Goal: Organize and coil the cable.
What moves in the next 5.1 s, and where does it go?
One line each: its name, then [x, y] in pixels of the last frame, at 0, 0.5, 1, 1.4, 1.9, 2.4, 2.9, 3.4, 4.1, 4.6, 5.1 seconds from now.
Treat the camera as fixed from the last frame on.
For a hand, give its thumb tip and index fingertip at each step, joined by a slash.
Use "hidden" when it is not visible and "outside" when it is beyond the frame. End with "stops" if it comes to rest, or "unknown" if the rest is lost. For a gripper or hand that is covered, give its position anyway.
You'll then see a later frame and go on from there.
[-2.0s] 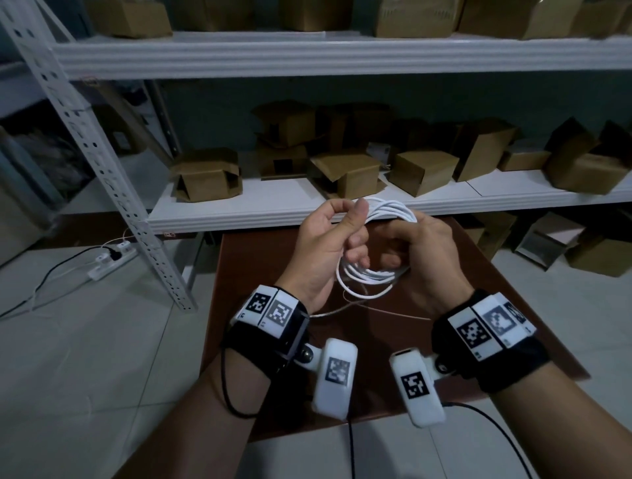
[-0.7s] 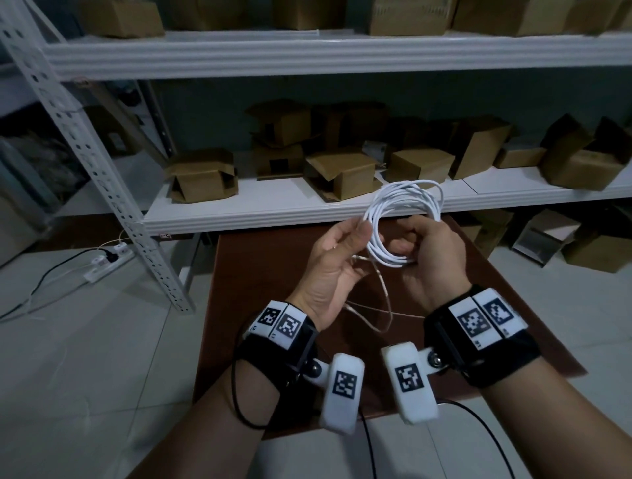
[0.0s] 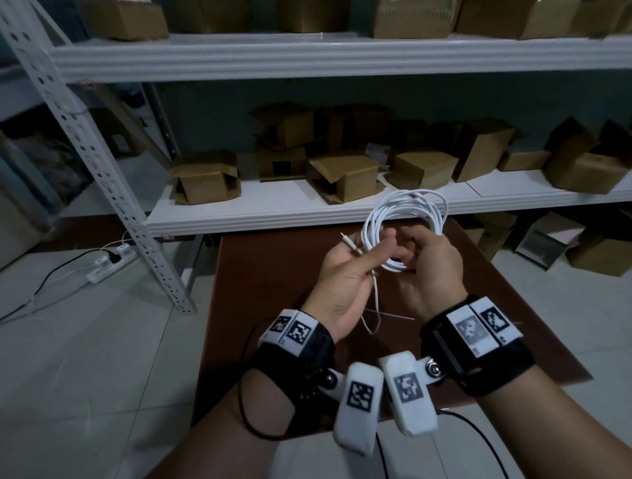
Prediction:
white coiled cable: [401, 225] [369, 225] [361, 241] [356, 253] [353, 266] [356, 262] [360, 260] [365, 255] [368, 285] [371, 282] [359, 262]
left hand: [395, 244]/[390, 238] [339, 225]/[353, 232] [333, 211]/[336, 236] [341, 210]/[331, 243] [357, 228]/[339, 256] [357, 223]/[349, 255] [364, 217]/[351, 254] [357, 208]/[355, 241] [367, 240]/[366, 237] [372, 217]/[361, 218] [356, 208]/[338, 217]
right hand: [402, 233]/[405, 228] [369, 231]/[371, 223] [341, 252]/[345, 258] [345, 257]/[348, 252] [355, 275]/[359, 280] [350, 271]/[359, 274] [356, 261]/[348, 258] [366, 255]/[358, 251] [367, 279]/[362, 276] [369, 257]/[368, 260] [364, 256]/[355, 249]

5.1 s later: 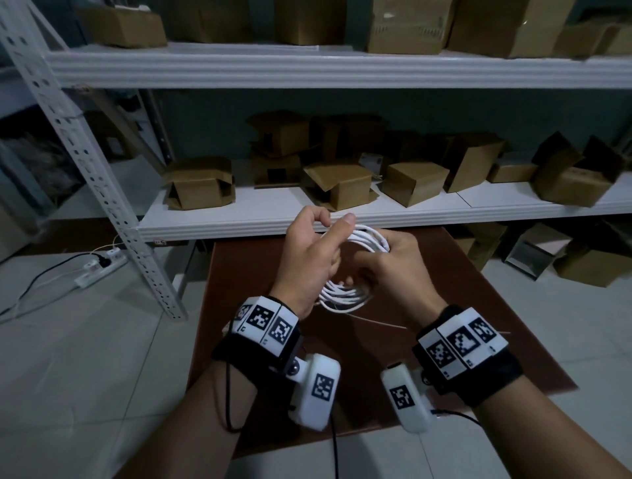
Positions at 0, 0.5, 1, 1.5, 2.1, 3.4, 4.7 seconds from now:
white coiled cable: [351, 271] [346, 288] [352, 275] [349, 259] [355, 296] [379, 240] [358, 285]
left hand: [347, 217]/[330, 226] [373, 251]/[350, 238] [373, 248]/[354, 231] [337, 216]/[329, 235] [366, 243]/[350, 247] [324, 214]/[362, 251] [372, 226]/[345, 262]
right hand: [355, 265]/[347, 258] [354, 273]/[358, 276] [361, 253]/[370, 261] [346, 250]/[340, 241] [353, 283]/[344, 280] [386, 240]/[413, 248] [359, 269]/[349, 267]

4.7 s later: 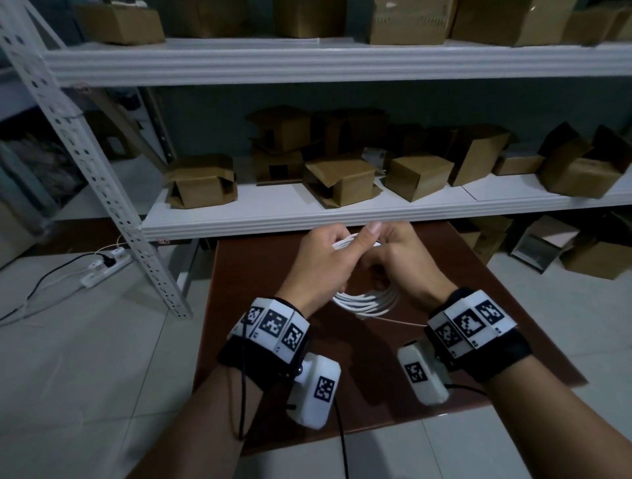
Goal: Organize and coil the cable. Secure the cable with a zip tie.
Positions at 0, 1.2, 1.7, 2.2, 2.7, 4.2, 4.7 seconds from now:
white coiled cable: [363, 282] [331, 240] [330, 241] [324, 242] [290, 229] [281, 240] [271, 244]
white zip tie: [417, 325] [418, 322] [403, 323] [418, 322] [449, 235] [333, 214] [354, 210]
left hand: [378, 223]/[350, 260] [312, 197]/[303, 232] [311, 198]/[300, 234] [304, 198]/[304, 237] [265, 187]/[274, 221] [262, 199]/[271, 214] [253, 204]/[256, 220]
right hand: [365, 266]/[354, 265] [394, 323]/[389, 320] [384, 324]/[382, 322] [372, 318]/[378, 316] [390, 243]/[388, 241] [421, 221]/[413, 222] [445, 185]/[445, 184]

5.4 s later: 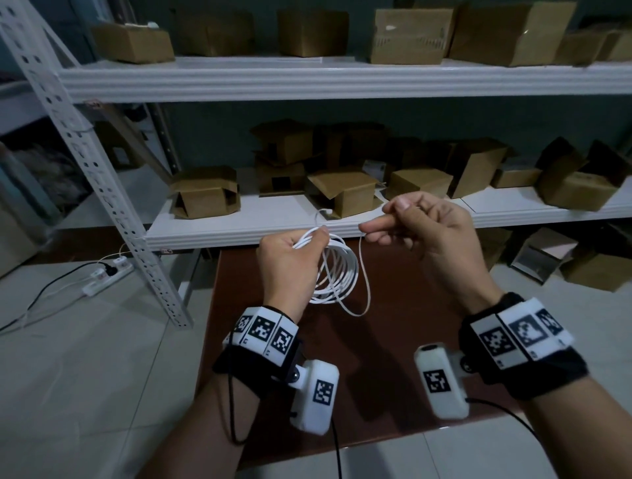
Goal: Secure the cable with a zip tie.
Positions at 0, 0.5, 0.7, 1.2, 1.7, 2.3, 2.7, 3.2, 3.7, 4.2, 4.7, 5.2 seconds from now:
white coiled cable: [329, 268] [334, 268] [343, 275] [353, 282] [353, 286] [349, 280] [351, 282] [353, 283] [350, 283] [348, 287] [350, 287] [351, 281]
white zip tie: [355, 315] [367, 338] [371, 345] [390, 341] [396, 354] [383, 353] [383, 350] [386, 351] [381, 351] [379, 355] [383, 346] [387, 345]
left hand: [326, 226]/[308, 262] [331, 226]/[319, 260] [345, 236]/[347, 259] [364, 246]/[371, 253] [355, 238]/[365, 248] [342, 234]/[351, 237] [349, 234]/[359, 252] [352, 234]/[366, 246] [350, 236]/[362, 247] [353, 243]/[362, 258] [350, 236]/[357, 235] [349, 227]/[349, 225]
right hand: [400, 200]/[389, 210] [371, 226]/[359, 229] [358, 237]/[359, 220] [373, 223]/[370, 217] [369, 234]/[364, 229] [371, 238]/[369, 218] [369, 239]/[374, 224] [371, 242]/[374, 226] [368, 243]/[371, 228] [368, 246]/[365, 228] [363, 242]/[363, 225] [370, 238]/[376, 220]

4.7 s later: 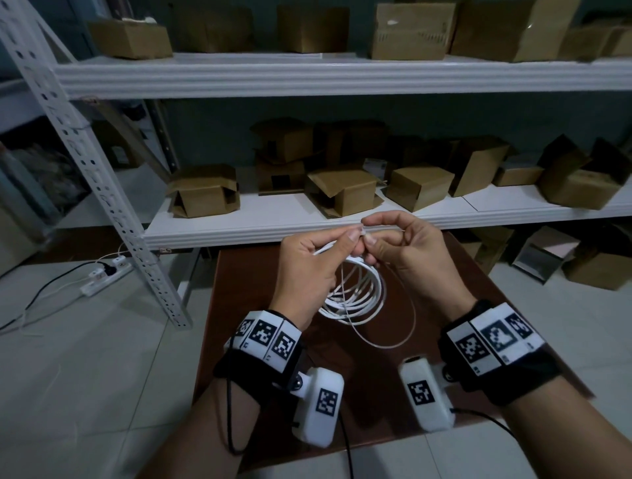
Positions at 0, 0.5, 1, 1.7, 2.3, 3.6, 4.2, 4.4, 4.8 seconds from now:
white coiled cable: [352, 286] [352, 280] [352, 281] [348, 275] [352, 278] [364, 304] [367, 304] stops
white zip tie: [385, 347] [390, 345] [380, 336] [380, 336] [383, 337] [397, 323] [364, 293] [344, 290] [341, 288]
left hand: [351, 234]/[359, 233] [350, 225]/[350, 222] [351, 230]/[351, 227] [344, 224]/[342, 222] [350, 226]/[349, 224] [371, 246]/[376, 240] [378, 253]/[376, 239] [370, 236]/[380, 255] [372, 239]/[381, 251]
right hand: [365, 240]/[365, 223] [372, 236]/[378, 218] [368, 237]/[390, 225] [363, 243]/[372, 230] [363, 238]/[378, 223] [383, 223]/[388, 223] [378, 222]/[384, 224] stops

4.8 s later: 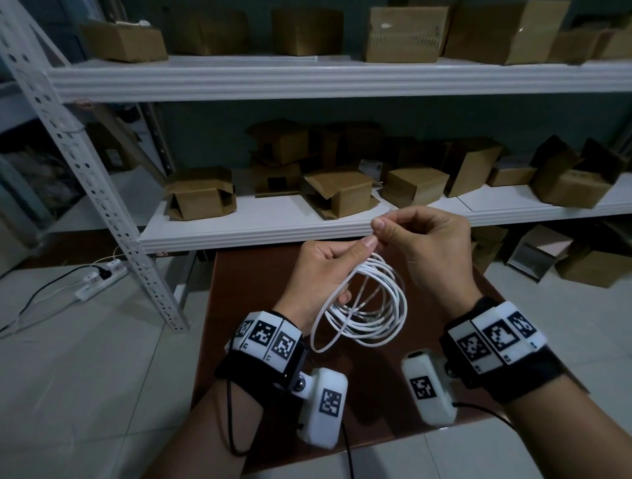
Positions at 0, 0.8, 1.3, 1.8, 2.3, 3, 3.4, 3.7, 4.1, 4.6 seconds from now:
white coiled cable: [366, 301] [363, 313] [361, 303] [351, 307] [343, 309] [338, 313] [341, 308] [350, 310] [353, 311] [359, 313]
white zip tie: [339, 289] [362, 291] [363, 278] [382, 244] [404, 229] [416, 216] [375, 234] [413, 212] [412, 203] [421, 204]
left hand: [369, 240]/[379, 253] [375, 263]/[376, 264] [372, 255]/[375, 255] [362, 265]/[362, 264] [359, 270]/[359, 268] [355, 276]/[354, 275] [355, 270]/[356, 266] [365, 272]/[365, 271] [368, 276]/[367, 275] [371, 274]/[373, 273]
right hand: [376, 221]/[380, 222] [395, 220]/[399, 220] [378, 233]/[384, 241] [373, 248]/[375, 249] [403, 222]/[405, 225] [392, 231]/[395, 233] [361, 263]/[362, 263] [384, 251]/[389, 251] [390, 236]/[389, 240] [385, 258]/[387, 257]

